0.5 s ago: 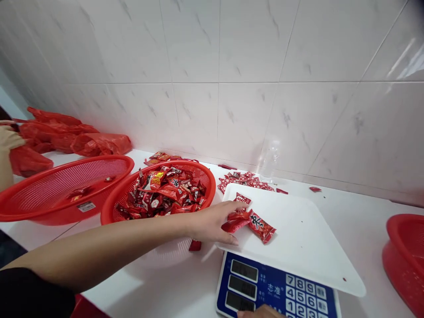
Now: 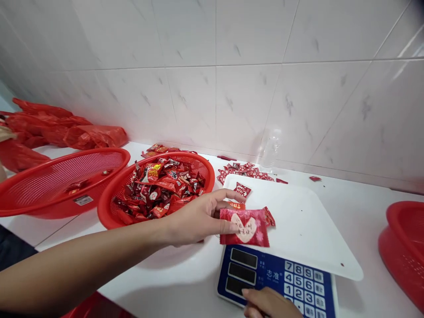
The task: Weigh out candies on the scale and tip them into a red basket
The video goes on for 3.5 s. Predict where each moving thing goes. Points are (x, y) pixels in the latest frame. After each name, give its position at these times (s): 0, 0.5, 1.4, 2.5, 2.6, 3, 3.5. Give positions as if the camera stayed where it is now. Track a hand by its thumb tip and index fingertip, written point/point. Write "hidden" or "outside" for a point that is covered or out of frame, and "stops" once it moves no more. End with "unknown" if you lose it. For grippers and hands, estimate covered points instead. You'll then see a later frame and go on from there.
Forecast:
pink-red packet with a heart: (244, 227) (267, 277) (267, 293) (270, 295) (273, 291) (263, 266) (263, 261)
left hand: (241, 229)/(245, 203) (261, 284)/(266, 234) (255, 265)/(253, 262) (266, 275)/(263, 270) (264, 267)/(259, 263) (256, 260)/(256, 260) (240, 237)/(240, 257)

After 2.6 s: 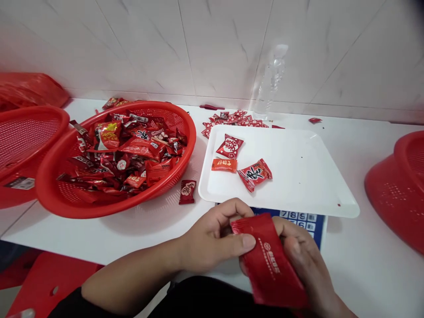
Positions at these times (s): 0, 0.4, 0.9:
pink-red packet with a heart: (268, 261) (256, 236) (255, 231)
left hand: (257, 240)/(250, 232) (247, 237)/(247, 233) (225, 213)/(227, 232)
right hand: (281, 241)/(268, 260) (280, 240)/(264, 245) (281, 226)/(273, 248)

